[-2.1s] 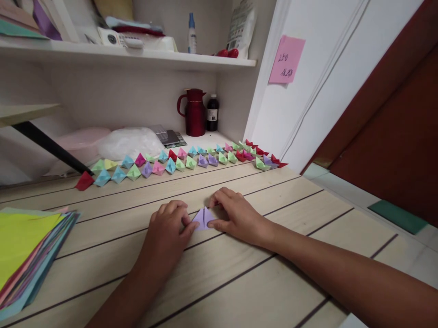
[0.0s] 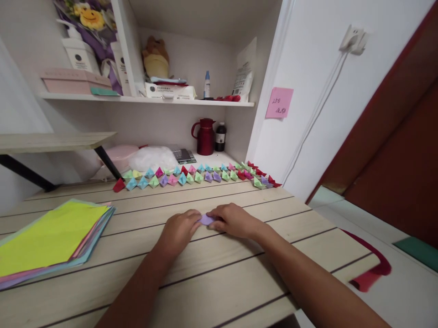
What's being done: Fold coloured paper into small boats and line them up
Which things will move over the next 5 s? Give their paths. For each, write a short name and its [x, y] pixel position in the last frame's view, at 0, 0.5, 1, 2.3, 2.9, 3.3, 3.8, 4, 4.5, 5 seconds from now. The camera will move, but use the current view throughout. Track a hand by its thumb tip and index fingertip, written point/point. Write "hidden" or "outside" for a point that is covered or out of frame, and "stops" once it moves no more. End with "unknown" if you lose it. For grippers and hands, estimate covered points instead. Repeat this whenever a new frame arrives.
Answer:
purple origami paper: [206, 220] [204, 219] [203, 220] [208, 194] [205, 198] [201, 203] [203, 208] [204, 207] [203, 209] [204, 215]
left hand: [200, 223]/[205, 221] [199, 218]/[201, 221] [201, 219]/[200, 223] [200, 207]/[200, 207] [204, 205]/[203, 200] [199, 210]/[203, 207] [196, 212]/[199, 213] stops
right hand: [211, 228]/[208, 221] [211, 221]/[206, 219] [199, 227]/[204, 221] [216, 194]/[218, 199] [209, 200]/[208, 203] [208, 208]/[206, 206] [207, 214]/[205, 210] stops

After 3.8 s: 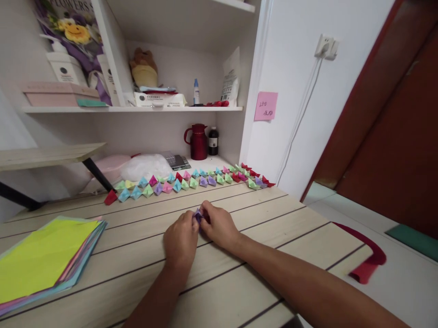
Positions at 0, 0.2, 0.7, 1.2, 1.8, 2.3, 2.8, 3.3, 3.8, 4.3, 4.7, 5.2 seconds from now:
purple origami paper: [198, 215] [200, 213] [199, 216] [200, 222] [204, 215] [200, 213] [201, 214] [199, 227] [197, 233] [198, 233] [200, 233] [202, 238]
left hand: [192, 220]/[195, 221] [195, 220]/[196, 223] [193, 221]/[194, 224] [194, 219]/[194, 223] [197, 221]/[199, 224] [194, 221]/[197, 222] [195, 220]/[199, 221] [190, 223]/[192, 229] [185, 237]/[190, 238] [174, 228]/[182, 224] [190, 230]/[194, 224] [193, 233]/[196, 227]
right hand: [204, 220]/[201, 216] [202, 218]/[202, 215] [206, 220]/[203, 213] [205, 220]/[202, 217] [210, 216]/[205, 207] [209, 211]/[200, 209] [207, 217]/[195, 197] [207, 222]/[202, 217] [209, 230]/[200, 230] [209, 236]/[201, 234] [212, 236]/[203, 236] [206, 237]/[203, 234]

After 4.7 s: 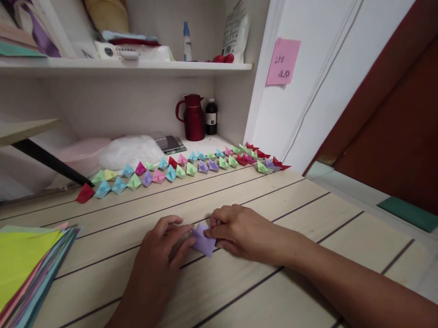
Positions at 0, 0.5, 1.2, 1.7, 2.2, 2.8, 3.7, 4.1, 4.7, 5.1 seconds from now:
left hand: [189, 238]/[193, 228] [194, 237]/[196, 228] [198, 246]/[206, 238] [199, 258]/[202, 233] [193, 241]/[203, 234] [191, 250]/[200, 236] [187, 254]/[202, 238] [187, 254]/[201, 240] [183, 252]/[195, 248] [192, 246]/[190, 230]
right hand: [219, 243]/[207, 243] [210, 244]/[207, 241] [210, 253]/[205, 239] [216, 252]/[204, 238] [214, 253]/[206, 238] [204, 234]/[208, 233] [216, 228]/[210, 218] [205, 234]/[209, 228] [209, 232]/[195, 219] [210, 234]/[202, 227]

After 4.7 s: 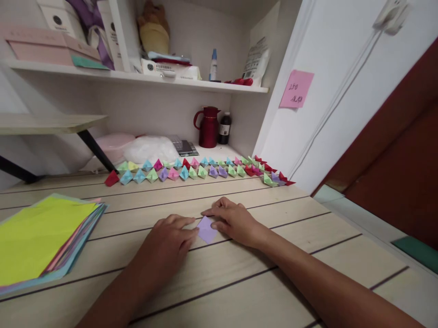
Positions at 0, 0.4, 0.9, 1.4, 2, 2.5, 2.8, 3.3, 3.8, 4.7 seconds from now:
purple origami paper: [206, 230] [205, 228] [205, 231] [204, 210] [204, 214] [214, 201] [215, 218] [209, 222] [204, 227] [205, 226]
left hand: [192, 237]/[202, 236] [199, 234]/[198, 221] [201, 227]/[202, 230] [206, 221]/[203, 210] [199, 220]/[206, 221] [195, 214]/[182, 193] [201, 223]/[206, 216] [195, 223]/[202, 221] [196, 236]/[200, 237] [196, 230]/[200, 233]
right hand: [215, 226]/[204, 213] [216, 227]/[210, 220] [208, 227]/[206, 221] [212, 211]/[212, 211] [214, 214]/[205, 196] [218, 207]/[220, 205] [211, 221]/[216, 217] [215, 223]/[206, 213] [213, 232]/[210, 233] [210, 224]/[213, 228]

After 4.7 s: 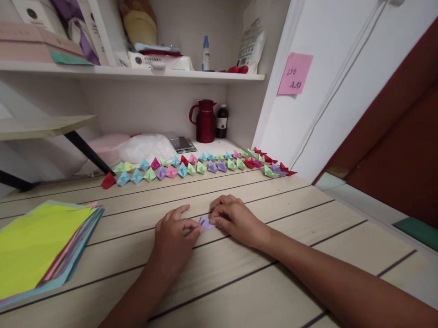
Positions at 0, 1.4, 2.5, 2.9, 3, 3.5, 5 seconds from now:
purple origami paper: [206, 223] [206, 225] [208, 226] [208, 227] [207, 224] [213, 215] [203, 207]
left hand: [197, 227]/[201, 231] [201, 226]/[194, 227] [201, 233]/[193, 218] [200, 230]/[195, 218] [195, 221]/[192, 217] [205, 224]/[209, 203] [203, 211]/[201, 215]
right hand: [211, 221]/[214, 224] [213, 224]/[220, 217] [214, 232]/[211, 222] [211, 234]/[205, 216] [211, 227]/[205, 214] [218, 218]/[208, 195] [203, 216]/[211, 220]

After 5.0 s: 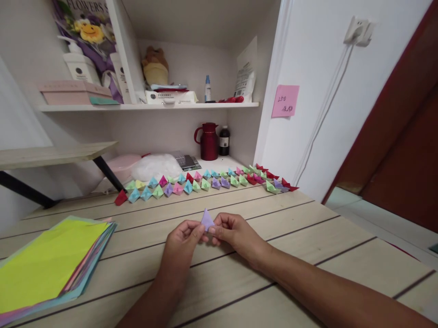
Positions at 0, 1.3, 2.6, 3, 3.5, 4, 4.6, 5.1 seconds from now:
purple origami paper: [207, 221] [209, 233] [217, 226] [210, 237] [215, 235] [212, 233] [210, 222] [211, 220]
left hand: [208, 225]/[206, 230] [206, 224]/[215, 229] [204, 222]/[218, 232] [210, 224]/[211, 239] [212, 226]/[214, 236] [213, 223]/[212, 233] [213, 222]/[210, 220] [215, 226]/[214, 234]
right hand: [208, 229]/[216, 234] [213, 232]/[201, 226] [222, 225]/[218, 229] [218, 229]/[212, 225] [216, 231]/[220, 234] [215, 241]/[220, 240] [215, 225]/[220, 237] [216, 224]/[220, 235]

